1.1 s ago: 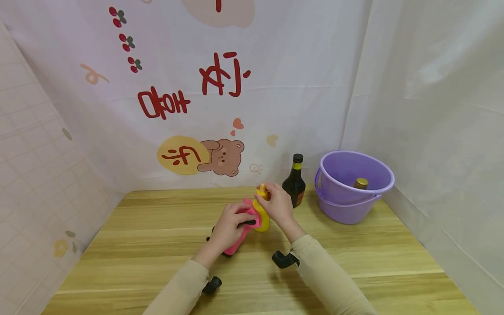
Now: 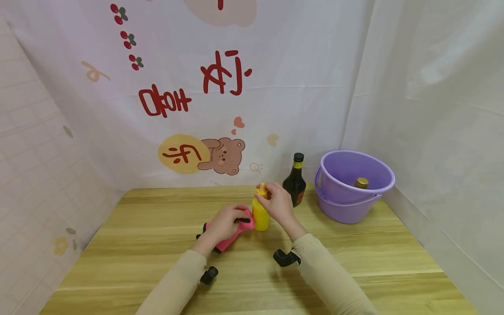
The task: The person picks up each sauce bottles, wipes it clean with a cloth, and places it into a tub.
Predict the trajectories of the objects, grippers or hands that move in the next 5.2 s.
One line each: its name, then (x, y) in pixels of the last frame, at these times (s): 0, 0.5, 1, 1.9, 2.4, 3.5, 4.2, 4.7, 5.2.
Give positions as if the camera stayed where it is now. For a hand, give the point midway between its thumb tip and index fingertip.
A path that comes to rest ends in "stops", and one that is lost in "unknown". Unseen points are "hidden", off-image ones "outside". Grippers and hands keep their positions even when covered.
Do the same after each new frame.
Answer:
pink cloth with black trim: (233, 232) (243, 217) (243, 223) (239, 232) (237, 236) (229, 239) stops
yellow squeeze bottle: (261, 212) (261, 213) (262, 214) (261, 212) (260, 213) (276, 213) (329, 169) (373, 152) (377, 162)
left hand: (245, 221) (251, 209) (252, 216) (251, 228) (249, 232) (239, 233) (239, 227) (241, 228) (240, 231)
right hand: (257, 193) (256, 193) (256, 193) (257, 194) (257, 194) (278, 195) (340, 148) (390, 132) (389, 142)

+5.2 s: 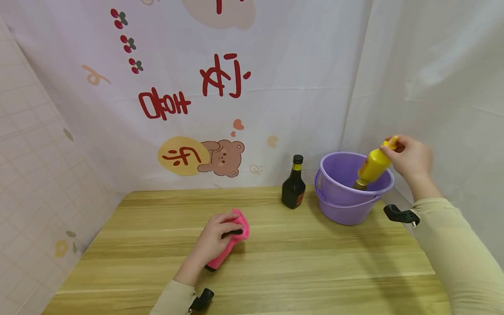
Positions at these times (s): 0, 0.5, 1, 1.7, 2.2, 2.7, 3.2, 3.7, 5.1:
pink cloth with black trim: (229, 241) (230, 242) (232, 244) (233, 246) (235, 246) stops
yellow squeeze bottle: (376, 164) (375, 171) (368, 174) (363, 178) (363, 179) (364, 180) (363, 180) (362, 180) hidden
left hand: (239, 233) (241, 236) (244, 240) (244, 242) (245, 242) (247, 242) stops
right hand: (388, 144) (381, 154) (373, 159) (367, 167) unknown

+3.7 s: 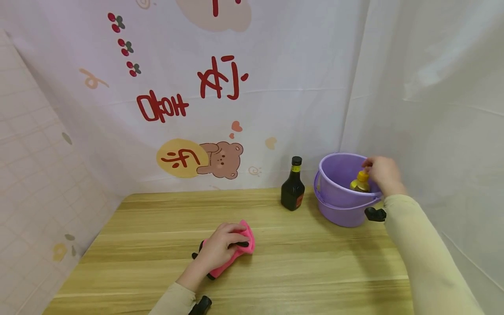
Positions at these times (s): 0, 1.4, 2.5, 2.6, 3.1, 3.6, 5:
pink cloth with black trim: (235, 250) (236, 249) (242, 241) (242, 240) (240, 240) (240, 240) (232, 237)
dark sauce bottle with black cap: (293, 188) (293, 188) (293, 188) (293, 188) (293, 187) (292, 187) (270, 209)
left hand: (245, 246) (247, 245) (252, 233) (251, 233) (249, 232) (249, 232) (240, 228)
right hand: (369, 167) (334, 158) (299, 160) (299, 160) (298, 159) (297, 160) (273, 181)

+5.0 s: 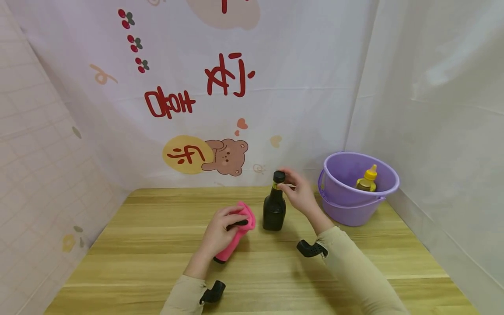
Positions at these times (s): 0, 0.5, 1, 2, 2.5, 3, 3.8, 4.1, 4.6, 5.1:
pink cloth with black trim: (237, 233) (235, 231) (234, 230) (244, 215) (248, 219) (245, 227) (238, 233) (237, 233) (234, 238) (233, 239)
dark sauce bottle with black cap: (275, 206) (268, 216) (265, 218) stops
left hand: (245, 224) (242, 222) (240, 221) (252, 207) (257, 211) (256, 221) (247, 226) (246, 227) (245, 233) (244, 231)
right hand: (278, 178) (269, 189) (266, 192) stops

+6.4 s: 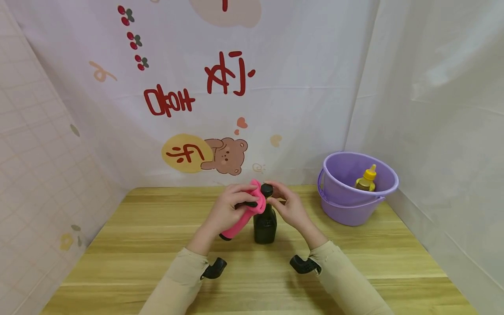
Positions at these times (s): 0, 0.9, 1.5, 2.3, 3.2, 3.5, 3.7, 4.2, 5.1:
pink cloth with black trim: (245, 212) (244, 224) (237, 231) (234, 239) (233, 237) (232, 236) (232, 234) (234, 221) (246, 212)
left hand: (254, 204) (253, 219) (247, 225) (245, 233) (242, 231) (241, 230) (240, 228) (242, 214) (256, 205)

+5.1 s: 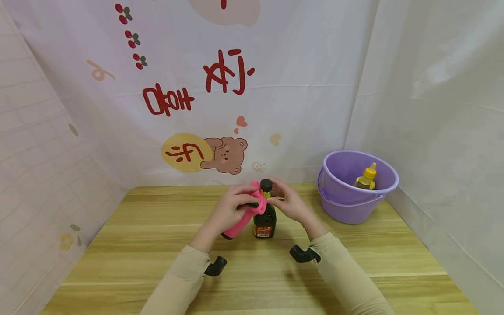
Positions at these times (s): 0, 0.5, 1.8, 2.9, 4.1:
pink cloth with black trim: (246, 212) (244, 219) (236, 232) (240, 208) (242, 227)
left hand: (256, 205) (253, 214) (245, 226) (248, 200) (251, 223)

